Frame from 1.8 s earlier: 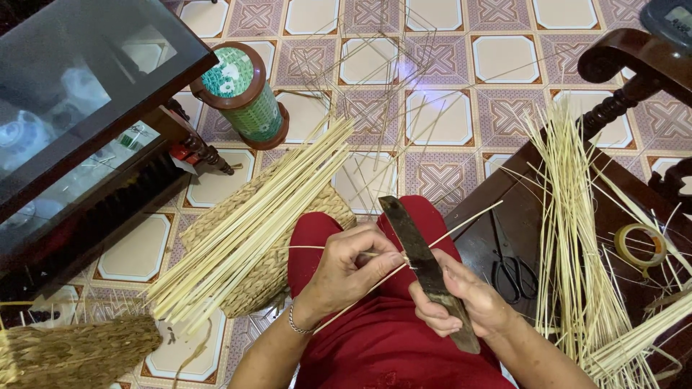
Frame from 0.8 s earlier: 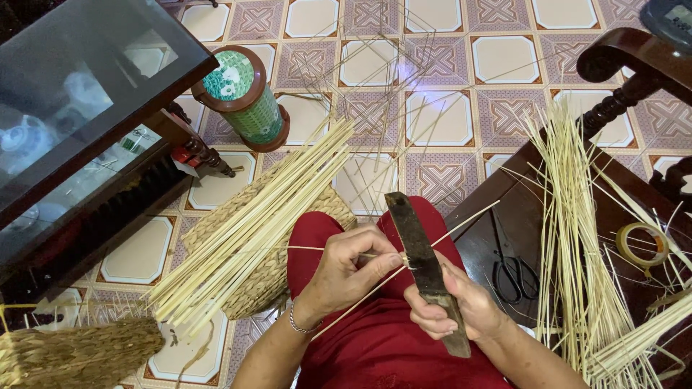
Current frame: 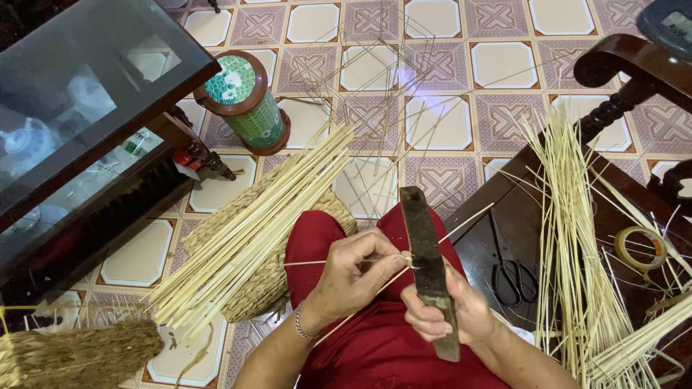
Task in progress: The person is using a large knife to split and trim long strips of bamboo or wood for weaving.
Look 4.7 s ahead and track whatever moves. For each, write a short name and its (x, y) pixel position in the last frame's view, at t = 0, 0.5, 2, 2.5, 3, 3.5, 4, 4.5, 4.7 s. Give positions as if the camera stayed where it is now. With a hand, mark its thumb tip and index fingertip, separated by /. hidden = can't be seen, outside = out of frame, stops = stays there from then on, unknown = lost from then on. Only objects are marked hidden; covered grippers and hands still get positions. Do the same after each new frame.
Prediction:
large dark knife: (428, 270) (427, 271) (427, 266) (417, 263) (428, 258) (418, 259) (415, 259) (397, 238) (394, 235)
thin bamboo strip: (322, 263) (321, 258) (321, 256) (324, 266) (319, 272) (316, 266) (318, 265) (397, 246) (400, 202)
left hand: (401, 261)/(398, 259) (402, 262)/(397, 261) (396, 256)/(393, 258) (401, 257)/(396, 259) (396, 255)/(390, 260) (395, 249)/(392, 251) (394, 246)/(390, 249) (395, 269)/(394, 261) (384, 257)/(384, 258)
right hand: (456, 272)/(407, 258) (452, 274)/(408, 254) (446, 255)/(401, 253) (439, 261)/(406, 254) (444, 256)/(397, 250) (436, 256)/(406, 250) (429, 257)/(396, 240) (405, 254)/(402, 222) (397, 249)/(396, 219)

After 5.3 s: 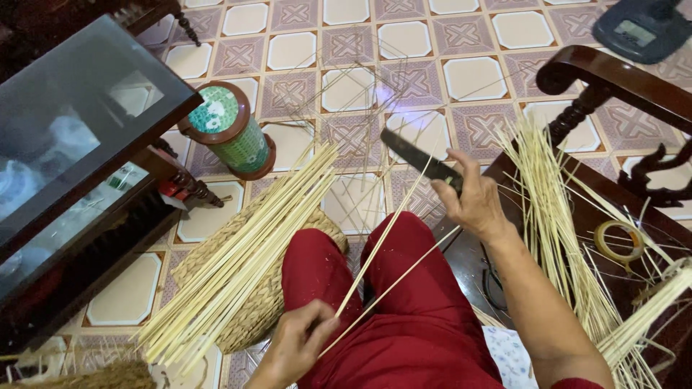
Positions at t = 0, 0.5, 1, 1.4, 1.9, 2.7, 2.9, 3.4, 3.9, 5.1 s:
large dark knife: (441, 172) (398, 202) (430, 178) (525, 117) (421, 235) (580, 206) (557, 229) (517, 191) (424, 227) (410, 279)
thin bamboo strip: (389, 225) (376, 214) (390, 211) (387, 226) (405, 217) hidden hidden hidden hidden hidden
long pale bamboo strip: (398, 281) (398, 281) (398, 281) (398, 281) (398, 281) (410, 230) (386, 219) (413, 221) (320, 285) (304, 278)
left hand: (333, 320)/(330, 324) (360, 310)/(344, 257) (341, 283)/(345, 265) (307, 317)/(316, 299) (386, 270)/(392, 259) (366, 279)/(370, 269) (342, 276)/(347, 269) (328, 267)/(330, 264) (366, 261)/(367, 244) (379, 273)/(377, 271)
right hand: (435, 185)/(455, 151) (393, 214)/(406, 182) (426, 189)/(443, 159) (509, 133)/(532, 114) (398, 234)/(399, 231) (600, 229)/(597, 225) (566, 240)/(559, 234) (496, 197)/(483, 192) (400, 240)/(398, 237) (431, 277)/(387, 268)

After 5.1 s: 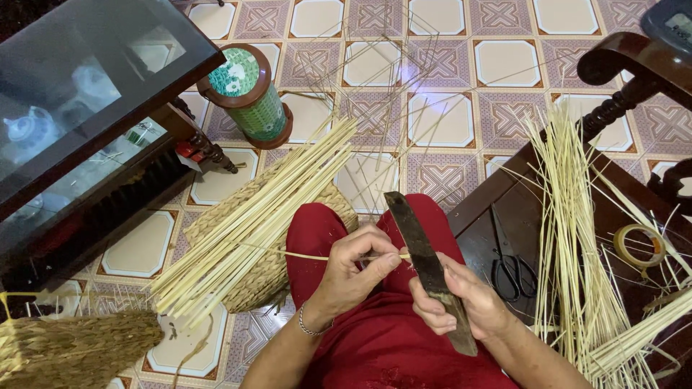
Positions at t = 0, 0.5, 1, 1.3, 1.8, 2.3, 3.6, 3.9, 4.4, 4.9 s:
large dark knife: (428, 270) (423, 272) (435, 261) (429, 261) (445, 253) (418, 263) (489, 147) (445, 170) (464, 156) (636, 97)
long pale bamboo strip: (319, 258) (319, 260) (320, 254) (318, 263) (354, 248) (357, 252) (460, 152) (439, 146) (448, 147) (390, 194)
left hand: (397, 260)/(395, 258) (397, 263)/(396, 262) (388, 255)/(388, 255) (392, 256)/(386, 261) (383, 249)/(381, 250) (397, 250)/(391, 253) (344, 293)/(349, 296) (358, 290)/(363, 259) (368, 258)/(370, 254) (330, 297)/(335, 282)
right hand: (452, 270)/(405, 256) (444, 270)/(409, 260) (458, 259)/(422, 244) (451, 255)/(395, 254) (459, 253)/(423, 247) (435, 255)/(392, 243) (485, 157)/(504, 122) (442, 181)/(467, 143) (459, 169)/(485, 132) (620, 106)/(634, 93)

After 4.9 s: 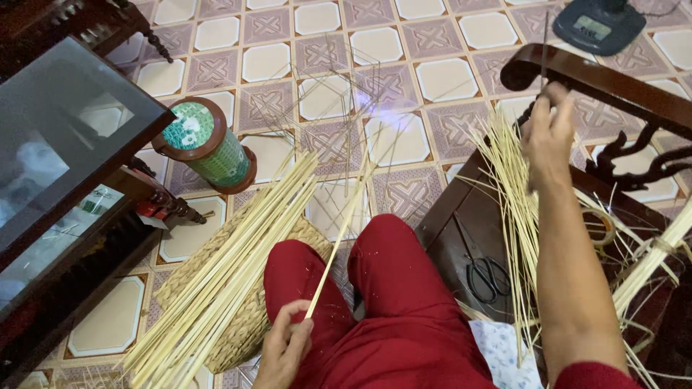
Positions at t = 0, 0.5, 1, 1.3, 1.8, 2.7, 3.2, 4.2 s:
large dark knife: (544, 95) (418, 210) (419, 214) (423, 222) (547, 163) (531, 171) (508, 171) (387, 270)
long pale bamboo strip: (351, 211) (393, 181) (415, 180) (413, 156) (344, 155) (385, 216) (357, 245) (278, 277)
split-off bamboo sliver: hidden (433, 152) (430, 153) (457, 157) (509, 196) hidden hidden hidden
left hand: (308, 323)/(311, 306) (352, 284)/(353, 282) (365, 286)/(366, 283) (364, 275)/(364, 274) (323, 263)/(319, 246) (278, 282)/(278, 280) (250, 302)/(251, 302) (352, 267)/(352, 262)
right hand: (533, 104)/(543, 92) (394, 223)/(394, 225) (393, 227)/(391, 224) (401, 225)/(388, 222) (516, 167)/(520, 152) (503, 172)/(494, 165) (468, 187)/(467, 184) (404, 262)/(365, 255)

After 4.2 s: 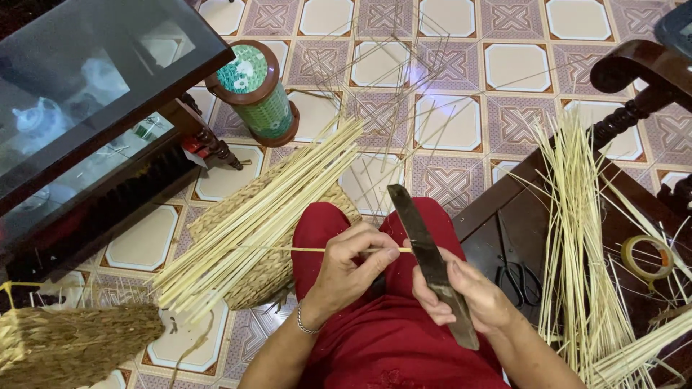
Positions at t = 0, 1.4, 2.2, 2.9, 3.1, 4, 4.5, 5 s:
long pale bamboo strip: (319, 250) (322, 255) (322, 256) (323, 257) (323, 255) (316, 264) (321, 272) (325, 273)

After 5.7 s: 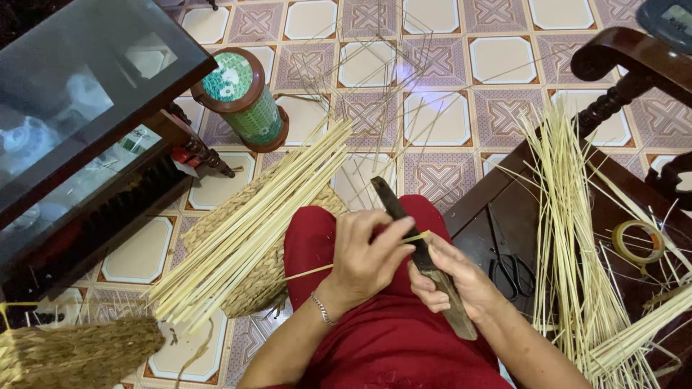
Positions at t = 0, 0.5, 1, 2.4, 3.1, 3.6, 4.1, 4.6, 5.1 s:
large dark knife: (422, 255) (416, 252) (438, 224) (377, 245) (374, 179) (382, 197) (411, 170) (533, 89) (460, 170)
long pale bamboo strip: (329, 267) (320, 263) (352, 230) (364, 227) (379, 202) (374, 212) (383, 207) (427, 187) (366, 213)
left hand: (411, 247)/(407, 222) (374, 234)/(377, 234) (265, 245)/(270, 247) (249, 241)/(257, 240) (339, 230)/(345, 203) (374, 224)/(379, 219) (368, 238)/(373, 233) (327, 291)/(333, 287) (364, 217)/(371, 211)
right hand: (435, 247)/(416, 246) (427, 237)/(405, 244) (447, 209)/(423, 214) (382, 228)/(359, 240) (382, 192)/(377, 161) (388, 211)/(380, 171) (414, 182)/(424, 135) (530, 106)/(565, 54) (440, 185)/(433, 180)

